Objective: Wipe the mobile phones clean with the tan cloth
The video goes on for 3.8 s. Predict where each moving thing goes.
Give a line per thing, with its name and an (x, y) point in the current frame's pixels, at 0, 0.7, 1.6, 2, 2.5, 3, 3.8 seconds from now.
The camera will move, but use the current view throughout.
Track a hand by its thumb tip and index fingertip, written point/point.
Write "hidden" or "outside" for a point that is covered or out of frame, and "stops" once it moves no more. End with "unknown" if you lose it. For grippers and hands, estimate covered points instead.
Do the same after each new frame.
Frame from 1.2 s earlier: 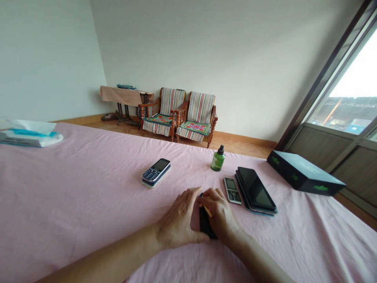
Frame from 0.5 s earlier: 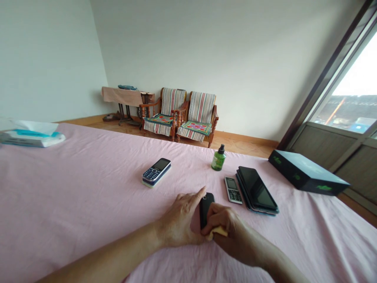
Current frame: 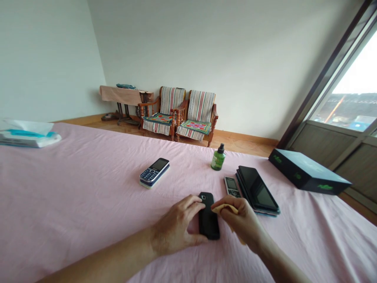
tan cloth: (226, 208) (223, 222) (225, 207) (222, 209) (218, 209) (255, 220) (258, 215)
small black touchscreen phone: (209, 215) (198, 205) (202, 220) (204, 218) (207, 224) (214, 203) (234, 185)
left hand: (207, 245)/(211, 210) (205, 214)/(204, 193) (206, 250)/(206, 198) (202, 221)/(205, 193) (206, 211)/(202, 199) (211, 195)/(209, 188) (231, 175)/(228, 173)
right hand: (219, 211)/(211, 211) (213, 209)/(209, 208) (216, 207)/(213, 209) (212, 208)/(207, 211) (212, 210)/(205, 210) (243, 216)/(237, 217) (248, 211)/(240, 210)

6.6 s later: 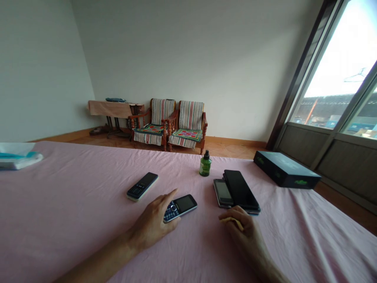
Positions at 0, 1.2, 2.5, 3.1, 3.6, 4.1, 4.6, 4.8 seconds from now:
tan cloth: (234, 221) (234, 221) (205, 220) (203, 218) (204, 219) (202, 221) (212, 215) (208, 217)
dark blue keypad phone: (180, 208) (192, 233) (204, 242) stops
left hand: (175, 216)/(180, 190) outside/(197, 211) (209, 282)/(201, 248) outside/(202, 248) outside/(202, 250) outside/(202, 252) (206, 282)/(204, 249) outside/(204, 250)
right hand: (228, 222)/(219, 223) (227, 223)/(219, 224) (205, 218)/(195, 222) (204, 216)/(196, 222) (202, 215)/(196, 224) (201, 216)/(194, 221) (213, 213)/(207, 219) (209, 215)/(204, 222)

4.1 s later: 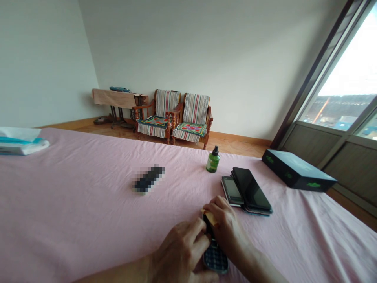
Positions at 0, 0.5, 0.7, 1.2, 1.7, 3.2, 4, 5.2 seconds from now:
tan cloth: (210, 218) (220, 212) (217, 215) (220, 213) (213, 214) (232, 230) (232, 222) (215, 213)
right hand: (209, 213)/(202, 217) (221, 211)/(215, 216) (218, 212)/(212, 219) (219, 212)/(213, 218) (212, 209)/(206, 215) (234, 235)/(230, 241) (232, 224)/(231, 233) (213, 211)/(206, 214)

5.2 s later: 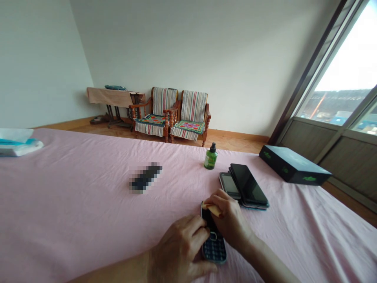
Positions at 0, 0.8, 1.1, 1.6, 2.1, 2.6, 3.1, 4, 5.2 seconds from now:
tan cloth: (213, 209) (212, 238) (214, 209) (209, 233) (212, 231) (213, 241) (218, 256) (219, 231) (234, 250)
left hand: (214, 277)/(214, 244) (214, 272)/(212, 218) (212, 277)/(205, 203) (211, 277)/(207, 198) (212, 275)/(206, 199) (211, 278)/(209, 207) (215, 276)/(211, 215) (217, 273)/(211, 216) (219, 273)/(210, 213)
right hand: (211, 207)/(204, 210) (214, 241)/(202, 249) (213, 208)/(206, 208) (204, 225)/(197, 235) (210, 229)/(203, 239) (213, 244)/(204, 258) (217, 255)/(213, 271) (218, 229)/(212, 238) (239, 255)/(227, 264)

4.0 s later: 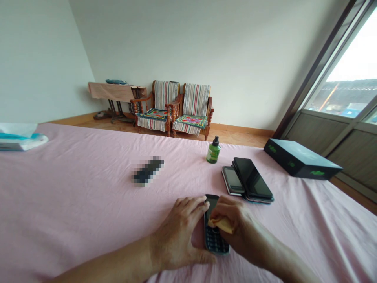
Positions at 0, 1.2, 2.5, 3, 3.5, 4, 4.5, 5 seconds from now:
tan cloth: (222, 225) (237, 244) (229, 237) (230, 236) (223, 236) (217, 237) (226, 237) (228, 221)
dark blue keypad phone: (216, 225) (215, 224) (211, 215) (211, 214) (210, 214) (209, 213) (211, 214) (212, 214)
left hand: (220, 265)/(214, 209) (221, 265)/(212, 207) (215, 248)/(208, 200) (214, 250)/(208, 201) (214, 248)/(207, 201) (212, 247)/(207, 200) stops
right hand: (221, 222)/(215, 231) (243, 249)/(230, 257) (230, 239)/(220, 245) (231, 237)/(221, 244) (224, 237)/(215, 243) (221, 239)/(212, 245) (227, 236)/(218, 245) (228, 221)/(222, 228)

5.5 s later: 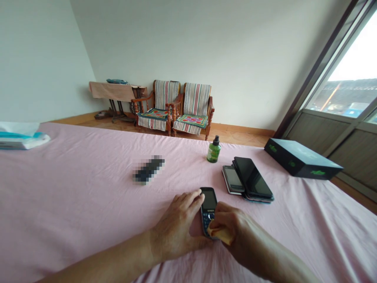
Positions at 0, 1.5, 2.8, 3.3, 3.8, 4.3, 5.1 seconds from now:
tan cloth: (220, 233) (218, 223) (219, 226) (224, 215) (223, 218) (222, 216) (225, 218)
right hand: (217, 229)/(216, 244) (220, 223)/(221, 236) (222, 228)/(219, 242) (223, 215)/(219, 224) (226, 221)/(218, 225) (223, 215)/(217, 223) (222, 217)/(220, 224)

